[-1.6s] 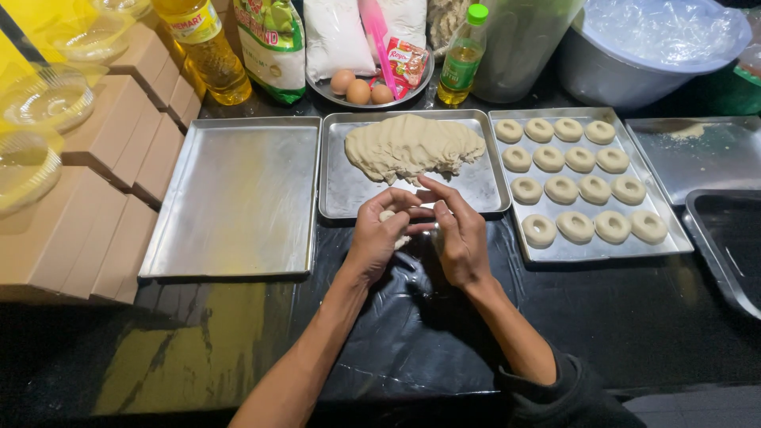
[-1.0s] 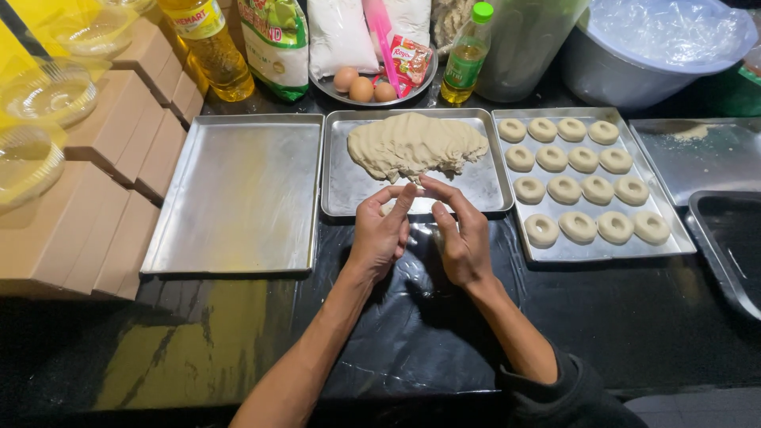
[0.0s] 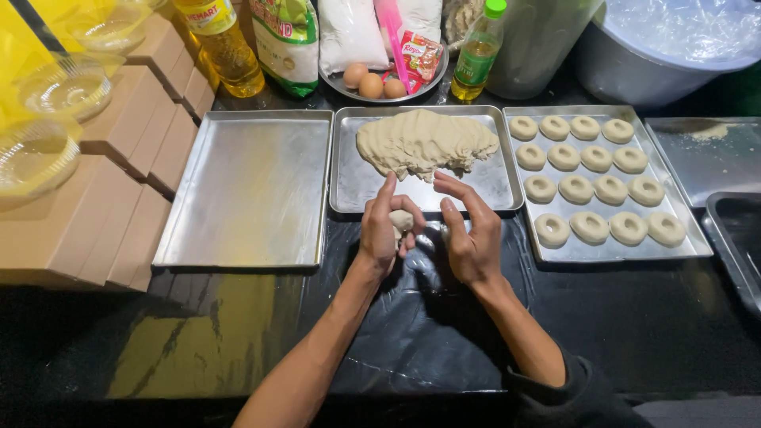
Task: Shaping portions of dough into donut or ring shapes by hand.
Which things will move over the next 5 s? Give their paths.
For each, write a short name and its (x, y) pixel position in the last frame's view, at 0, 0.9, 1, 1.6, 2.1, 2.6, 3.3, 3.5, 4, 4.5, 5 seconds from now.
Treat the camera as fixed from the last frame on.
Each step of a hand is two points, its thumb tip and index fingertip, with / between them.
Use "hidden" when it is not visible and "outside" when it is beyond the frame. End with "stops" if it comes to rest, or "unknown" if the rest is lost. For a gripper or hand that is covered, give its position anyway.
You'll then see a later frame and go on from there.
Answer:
left hand: (386, 176)/(418, 224) (410, 179)/(438, 187) (394, 173)/(432, 179) (402, 189)/(470, 195) (382, 178)/(432, 176) (362, 177)/(427, 166) (362, 178)/(432, 174) (350, 174)/(419, 167) (357, 175)/(427, 176) (405, 192)/(469, 202) (397, 197)/(457, 197)
right hand: (447, 203)/(438, 183) (469, 197)/(461, 195) (455, 205)/(446, 197) (413, 229)/(409, 176) (382, 272)/(383, 192) (393, 243)/(387, 189) (399, 234)/(399, 182) (372, 277)/(366, 211) (396, 237)/(400, 184) (429, 214)/(442, 157) (414, 252)/(421, 174)

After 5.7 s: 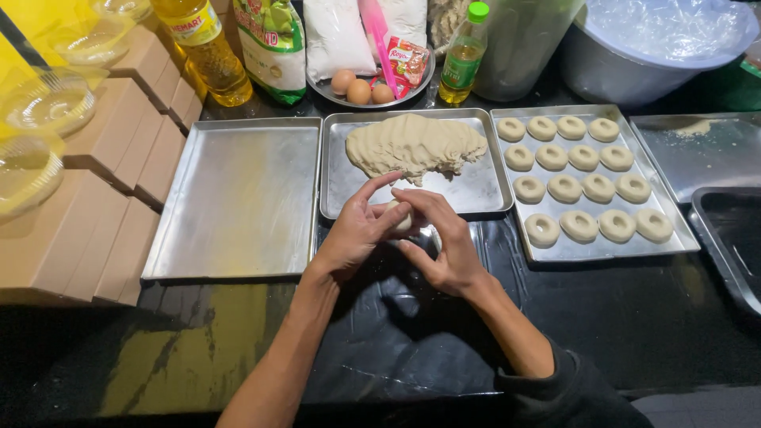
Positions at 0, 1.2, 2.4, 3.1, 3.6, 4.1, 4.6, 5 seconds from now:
small dough ball: (401, 218) (412, 233) (423, 235) (425, 234) (429, 228) (430, 235) (415, 225) (422, 231)
left hand: (404, 206)/(403, 175) (425, 230)/(416, 186) (432, 245)/(416, 181) (422, 217)/(414, 181) (435, 245)/(419, 178) (429, 223)/(419, 180) (427, 231)/(415, 185) (435, 247)/(418, 178)
right hand: (401, 243)/(399, 194) (399, 245)/(398, 208) (402, 246)/(398, 216) (398, 244)/(398, 201) (405, 237)/(415, 217) (404, 239)/(404, 218) stops

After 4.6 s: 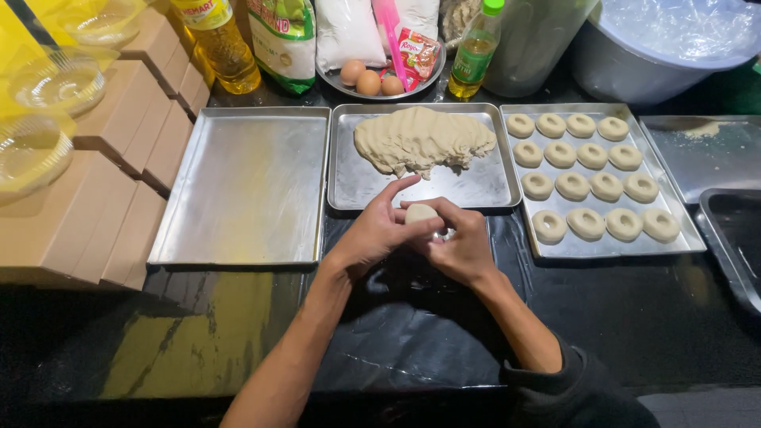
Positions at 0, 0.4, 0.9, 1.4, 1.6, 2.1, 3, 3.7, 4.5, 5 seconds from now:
left hand: (433, 224)/(421, 178) (441, 241)/(425, 170) (437, 242)/(422, 170) (436, 242)/(422, 173) (433, 224)/(418, 167) (436, 230)/(420, 170) (430, 228)/(408, 164) (437, 233)/(425, 175) (438, 241)/(418, 170) (433, 225)/(414, 171)

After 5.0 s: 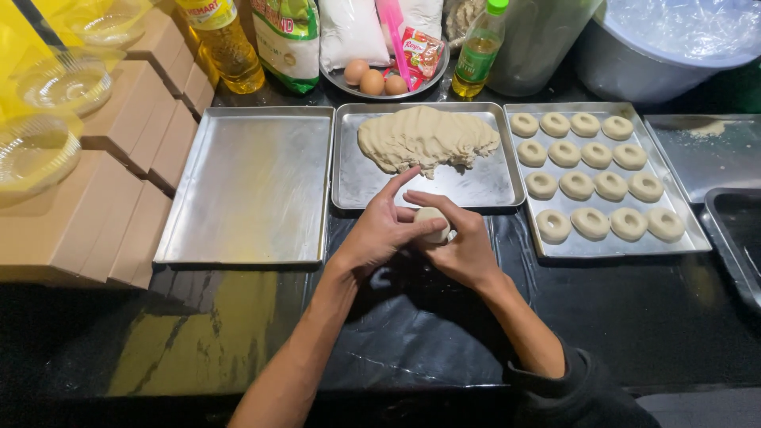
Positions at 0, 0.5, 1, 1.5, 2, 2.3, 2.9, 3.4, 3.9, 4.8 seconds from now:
left hand: (437, 225)/(418, 170) (447, 240)/(431, 171) (439, 238)/(423, 165) (446, 231)/(427, 164) (432, 226)/(414, 165) (441, 233)/(420, 165) (441, 236)/(426, 171) (440, 245)/(429, 175) (441, 226)/(429, 173) (438, 243)/(422, 174)
right hand: (411, 236)/(410, 196) (412, 231)/(418, 205) (413, 236)/(418, 189) (419, 222)/(425, 189) (412, 230)/(417, 203) (413, 231)/(430, 197) (415, 238)/(419, 215) (411, 236)/(418, 211) (414, 236)/(416, 198) (408, 247)/(416, 229)

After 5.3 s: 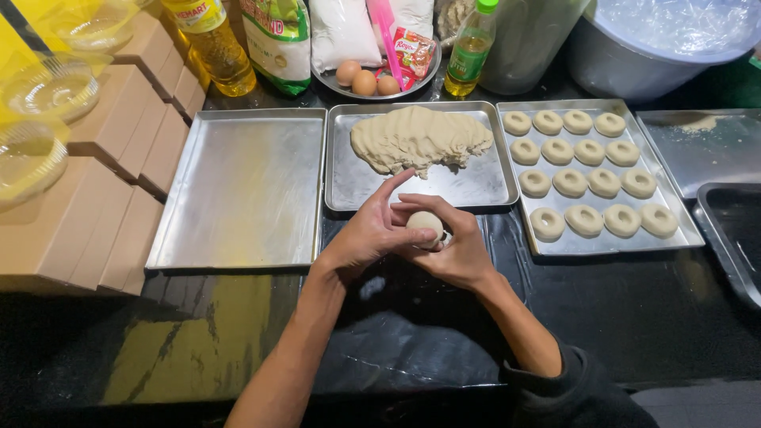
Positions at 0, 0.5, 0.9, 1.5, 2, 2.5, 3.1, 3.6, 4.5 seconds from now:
left hand: (426, 234)/(413, 170) (429, 242)/(416, 174) (428, 244)/(417, 171) (433, 244)/(424, 177) (434, 237)/(424, 179) (429, 233)/(418, 174) (429, 244)/(420, 174) (418, 210)/(410, 176) (426, 245)/(419, 174)
right hand: (403, 248)/(405, 200) (405, 234)/(414, 205) (406, 242)/(410, 198) (403, 239)/(417, 200) (407, 239)/(404, 215) (406, 234)/(408, 209) (404, 238)/(406, 212) (404, 232)/(410, 200) (406, 246)/(406, 210)

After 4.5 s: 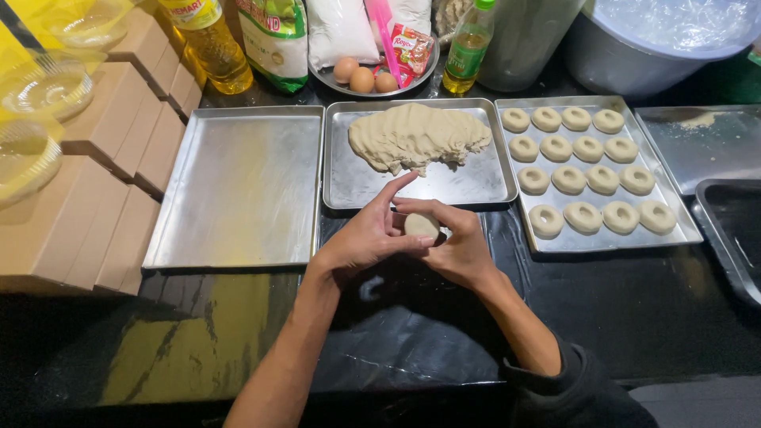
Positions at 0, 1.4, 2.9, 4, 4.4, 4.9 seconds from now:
small dough ball: (421, 228) (414, 233) (404, 231) stops
small metal tube cutter: hidden hidden (437, 228) (405, 225) stops
left hand: (424, 243)/(417, 171) (398, 194)/(397, 176) (408, 254)/(404, 215) (409, 252)/(404, 215) (409, 251)/(403, 216) (404, 243)/(404, 212)
right hand: (404, 245)/(404, 208) (418, 226)/(416, 216) (429, 203)/(439, 180) (415, 228)/(406, 206) stops

